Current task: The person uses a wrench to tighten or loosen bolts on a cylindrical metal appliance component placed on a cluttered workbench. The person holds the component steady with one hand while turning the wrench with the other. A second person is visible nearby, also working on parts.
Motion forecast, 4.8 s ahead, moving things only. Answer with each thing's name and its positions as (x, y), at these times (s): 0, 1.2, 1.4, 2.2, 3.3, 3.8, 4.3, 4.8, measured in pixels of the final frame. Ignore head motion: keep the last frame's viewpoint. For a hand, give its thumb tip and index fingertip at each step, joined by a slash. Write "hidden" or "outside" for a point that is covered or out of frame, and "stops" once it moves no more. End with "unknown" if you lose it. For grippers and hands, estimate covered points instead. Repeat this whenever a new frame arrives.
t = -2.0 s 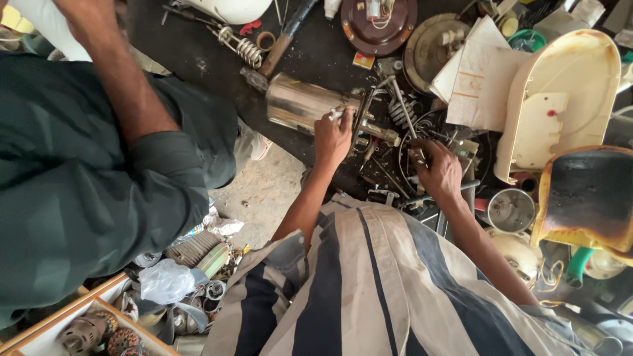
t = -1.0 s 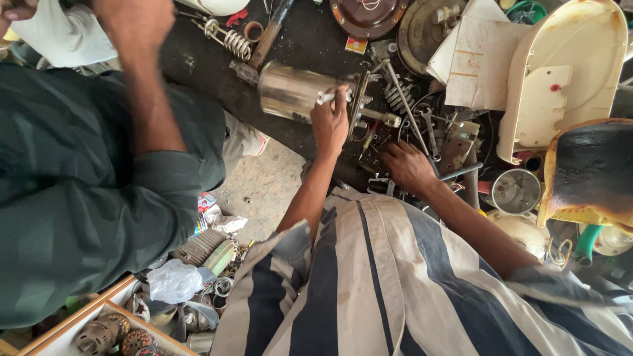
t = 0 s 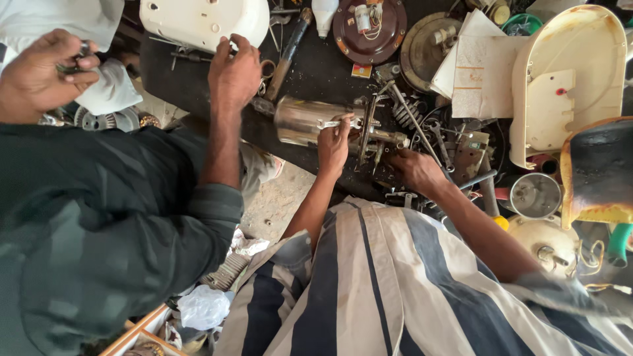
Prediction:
steel cylindrical heater tank with flange: (318, 124) (325, 133) (325, 134) (332, 135) (325, 135) stops
small silver open-end wrench: (337, 124) (344, 141) (343, 143) (341, 147) (343, 151) stops
left hand: (345, 118)/(352, 116) (352, 139)/(359, 145) (352, 142)/(361, 140) (350, 144)/(363, 143) (351, 148)/(361, 147) (356, 150)/(362, 147) (355, 149)/(360, 146) (356, 147)/(360, 142)
right hand: (394, 171)/(387, 160) (389, 148)/(389, 138) (388, 150)/(390, 143) (386, 149)/(390, 151) (380, 156)/(387, 146) (380, 157)/(384, 138) (382, 154)/(362, 117) (381, 152)/(367, 116)

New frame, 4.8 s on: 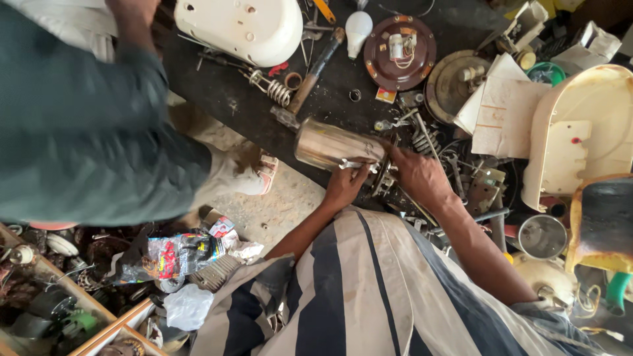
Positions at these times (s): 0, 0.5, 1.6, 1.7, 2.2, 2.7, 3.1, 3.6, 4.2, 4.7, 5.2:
small silver open-end wrench: (357, 165) (358, 163) (361, 168) (362, 168) (361, 160) (363, 154) (369, 140) (367, 142) (367, 140) (366, 139) (371, 133)
left hand: (367, 165)/(371, 160) (367, 165)/(372, 162) (374, 167)/(376, 161) (375, 166)/(376, 160) (371, 155)/(371, 161) (372, 153)/(368, 160) (379, 141)/(368, 154) (377, 143)/(366, 156) (378, 141)/(365, 155) (375, 140)/(362, 154) (379, 137)/(369, 150)
right hand: (392, 174)/(383, 137) (390, 162)/(388, 136) (391, 176)/(395, 167) (389, 172)/(394, 168) (386, 169)/(392, 168) (381, 168)/(381, 162) (389, 163)/(396, 159) (387, 169)/(394, 158) (385, 164)/(384, 155) (380, 164)/(384, 161) (456, 175)/(453, 174)

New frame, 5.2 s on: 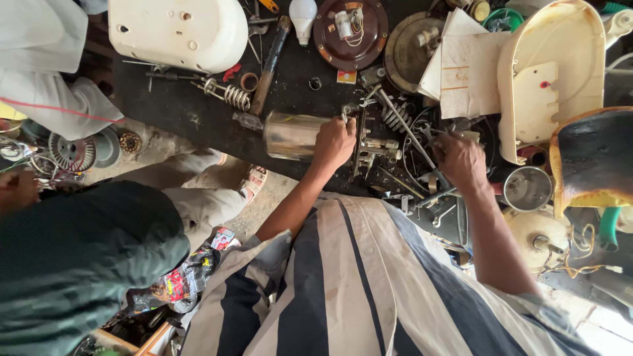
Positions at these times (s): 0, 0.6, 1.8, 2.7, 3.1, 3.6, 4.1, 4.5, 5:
long steel ring spanner: (435, 146) (444, 132) (375, 145) (375, 94) (424, 140) (384, 173) (392, 143) (389, 113) (390, 114)
left hand: (354, 119)/(347, 134) (356, 111)/(349, 133) (356, 95)/(356, 122) (360, 108)/(353, 121) (358, 101)/(358, 126) (361, 95)/(359, 121) (362, 93)/(359, 124) (359, 97)/(360, 124) (364, 91)/(364, 116)
right hand: (438, 141)/(435, 140) (447, 154)/(449, 142) (376, 158)/(379, 152) (381, 94)/(378, 106) (413, 131)/(408, 136) (376, 166)/(377, 158) (386, 138)/(387, 136) (399, 96)/(395, 109) (408, 101)/(406, 110)

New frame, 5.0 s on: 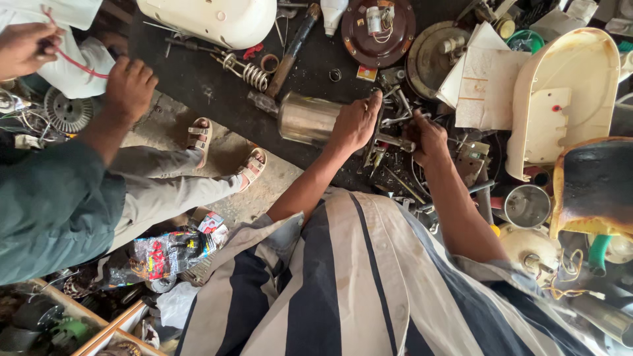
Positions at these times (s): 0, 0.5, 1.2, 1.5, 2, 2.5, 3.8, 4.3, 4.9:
long steel ring spanner: (401, 119) (416, 136) (407, 139) (387, 118) (386, 122) (413, 122) (382, 155) (402, 104) (384, 161)
right hand: (418, 109)/(415, 118) (436, 130)/(437, 135) (409, 149)/(417, 131) (385, 120)/(388, 109) (383, 128)/(388, 120) (415, 133)/(419, 116) (378, 154)/(380, 146) (410, 89)/(401, 101) (381, 166)/(383, 158)

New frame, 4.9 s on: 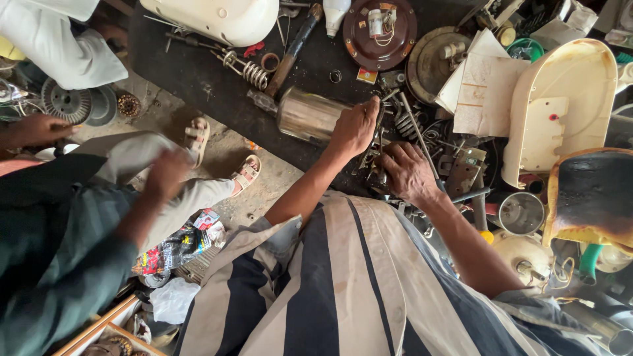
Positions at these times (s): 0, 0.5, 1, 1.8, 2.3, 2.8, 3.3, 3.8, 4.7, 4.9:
steel cylindrical heater tank with flange: (320, 118) (322, 118) (320, 118) (323, 119) (323, 113) (322, 103) (322, 105) stops
long steel ring spanner: (382, 163) (398, 113) (382, 150) (405, 106) (407, 148) (383, 122) (384, 120) (405, 86) (402, 138) (397, 141)
left hand: (378, 98)/(373, 118) (377, 101)/(369, 127) (376, 100)/(370, 124) (377, 106)/(372, 129) (376, 92)/(376, 106) (370, 86)/(370, 85) (366, 101)/(375, 86) (358, 127)/(370, 100) (365, 121)/(369, 98) (364, 126)/(369, 99)
right hand: (378, 168)/(380, 160) (410, 93)/(402, 101) (379, 171)/(383, 164) (407, 95)/(401, 108) (396, 140)/(396, 136) (380, 145)/(383, 132) (384, 140)/(385, 126) (410, 69)/(402, 82) (390, 135)/(396, 132) (392, 139)/(398, 135)

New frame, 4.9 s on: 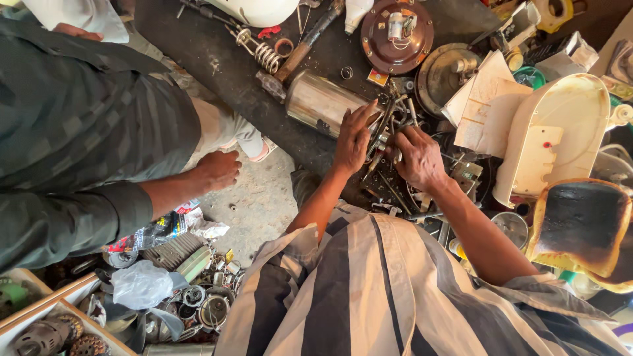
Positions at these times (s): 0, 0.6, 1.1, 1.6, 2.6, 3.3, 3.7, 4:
long steel ring spanner: (395, 148) (421, 107) (385, 146) (392, 150) (385, 153) (389, 148) (411, 112) (411, 97)
left hand: (365, 128)/(373, 103) (362, 135)/(369, 108) (360, 133)/(369, 106) (360, 139)/(368, 108) (358, 141)/(366, 111) (360, 144)/(367, 112) (360, 145)/(365, 114) (360, 137)/(366, 106)
right hand: (390, 146)/(397, 143) (428, 92)/(418, 105) (384, 162)/(385, 152) (393, 147)/(393, 140) (383, 162)/(387, 155) (383, 154)/(390, 144) (413, 99)/(403, 116) (414, 85)/(405, 96)

